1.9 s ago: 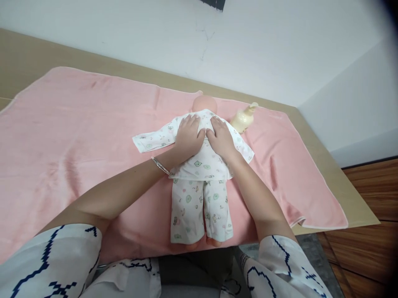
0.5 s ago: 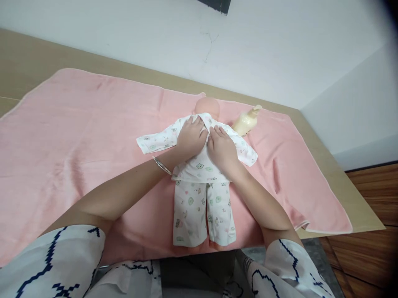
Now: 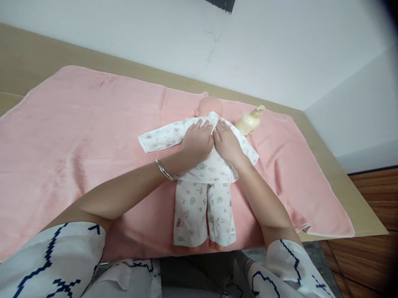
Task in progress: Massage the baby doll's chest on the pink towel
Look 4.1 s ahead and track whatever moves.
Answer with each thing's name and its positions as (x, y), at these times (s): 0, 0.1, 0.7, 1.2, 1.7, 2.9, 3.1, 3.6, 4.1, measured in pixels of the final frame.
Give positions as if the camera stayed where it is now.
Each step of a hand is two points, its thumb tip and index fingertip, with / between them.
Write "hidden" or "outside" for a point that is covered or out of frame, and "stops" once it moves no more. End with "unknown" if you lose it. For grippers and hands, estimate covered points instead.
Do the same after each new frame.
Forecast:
left hand: (209, 135)/(212, 126) (207, 132)/(210, 124) (208, 133)/(209, 122) (209, 135)/(212, 132) (209, 134)/(211, 128) (201, 127)/(203, 121) (201, 127)/(204, 121) (203, 131)/(204, 124) (197, 183)/(198, 183)
right hand: (215, 131)/(211, 123) (213, 135)/(211, 126) (215, 134)/(211, 125) (216, 131)/(210, 126) (215, 131)/(209, 128) (211, 132)/(209, 120) (213, 132)/(209, 118) (215, 173)/(216, 168) (222, 175)/(217, 179)

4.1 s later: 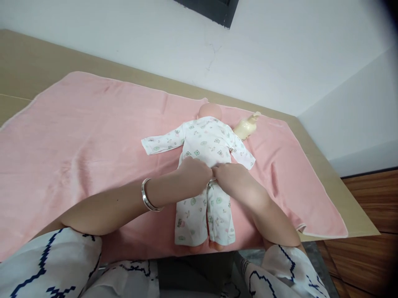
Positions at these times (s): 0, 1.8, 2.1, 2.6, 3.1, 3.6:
left hand: (198, 184)/(199, 184) (195, 194)/(189, 202) (198, 160)/(202, 162) (201, 159)/(208, 153) (251, 96)/(250, 110) (242, 101)/(250, 114)
right hand: (222, 177)/(217, 181) (229, 189)/(222, 188) (224, 159)/(216, 149) (217, 159)/(212, 151) (262, 126)/(267, 105) (258, 125)/(254, 115)

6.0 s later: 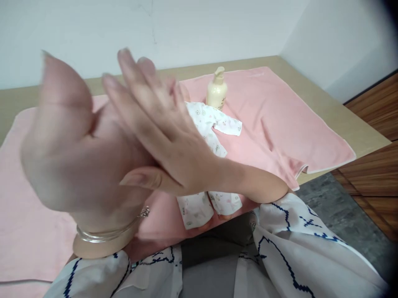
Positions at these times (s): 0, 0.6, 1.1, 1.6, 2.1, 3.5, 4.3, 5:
baby doll in white printed pajamas: (200, 149) (200, 149) (200, 149) (185, 157) (183, 158) (187, 157) stops
right hand: (116, 181)/(103, 82) (110, 196)/(115, 83) (184, 107)/(164, 88) (180, 121)/(181, 105) (179, 122)/(178, 108) (184, 123)/(182, 113) (186, 115)/(189, 104) (185, 126)/(185, 113)

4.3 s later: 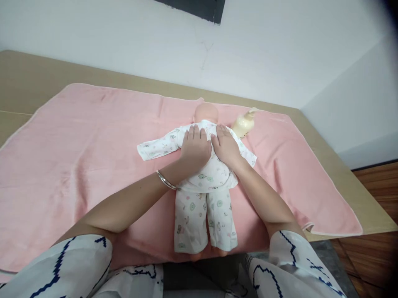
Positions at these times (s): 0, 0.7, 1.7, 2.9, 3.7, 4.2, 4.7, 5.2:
left hand: (207, 140)/(202, 128) (203, 137)/(201, 133) (205, 138)/(205, 129) (207, 142)/(204, 131) (203, 135)/(201, 126) (206, 139)/(206, 134) (202, 133)/(202, 126) (203, 134)/(201, 125)
right hand: (212, 135)/(217, 126) (209, 145)/(211, 133) (209, 137)/(212, 125) (212, 133)/(212, 125) (210, 139)/(211, 130) (212, 136)/(214, 127) stops

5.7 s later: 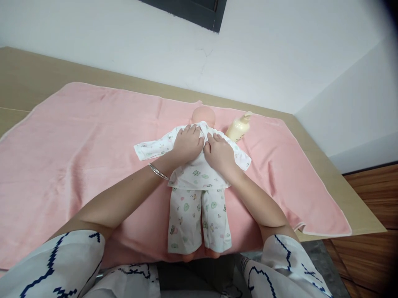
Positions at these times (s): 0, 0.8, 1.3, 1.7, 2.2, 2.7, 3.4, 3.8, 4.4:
baby doll in white printed pajamas: (200, 174) (200, 174) (199, 173) (199, 173) (199, 173) (198, 173) (202, 172) (213, 172) (213, 172)
left hand: (201, 137)/(200, 128) (205, 142)/(206, 133) (203, 140)/(200, 128) (199, 137)/(198, 129) (200, 137)/(199, 127) (197, 136)/(199, 128) (199, 137)/(199, 128) (236, 115)/(237, 118) (211, 113)/(225, 122)
right hand: (208, 141)/(208, 132) (211, 138)/(211, 129) (209, 140)/(208, 130) (207, 143)/(208, 132) (213, 137)/(213, 125) (207, 139)/(206, 125) (205, 142)/(202, 129) (243, 117)/(249, 97) (243, 116)/(238, 110)

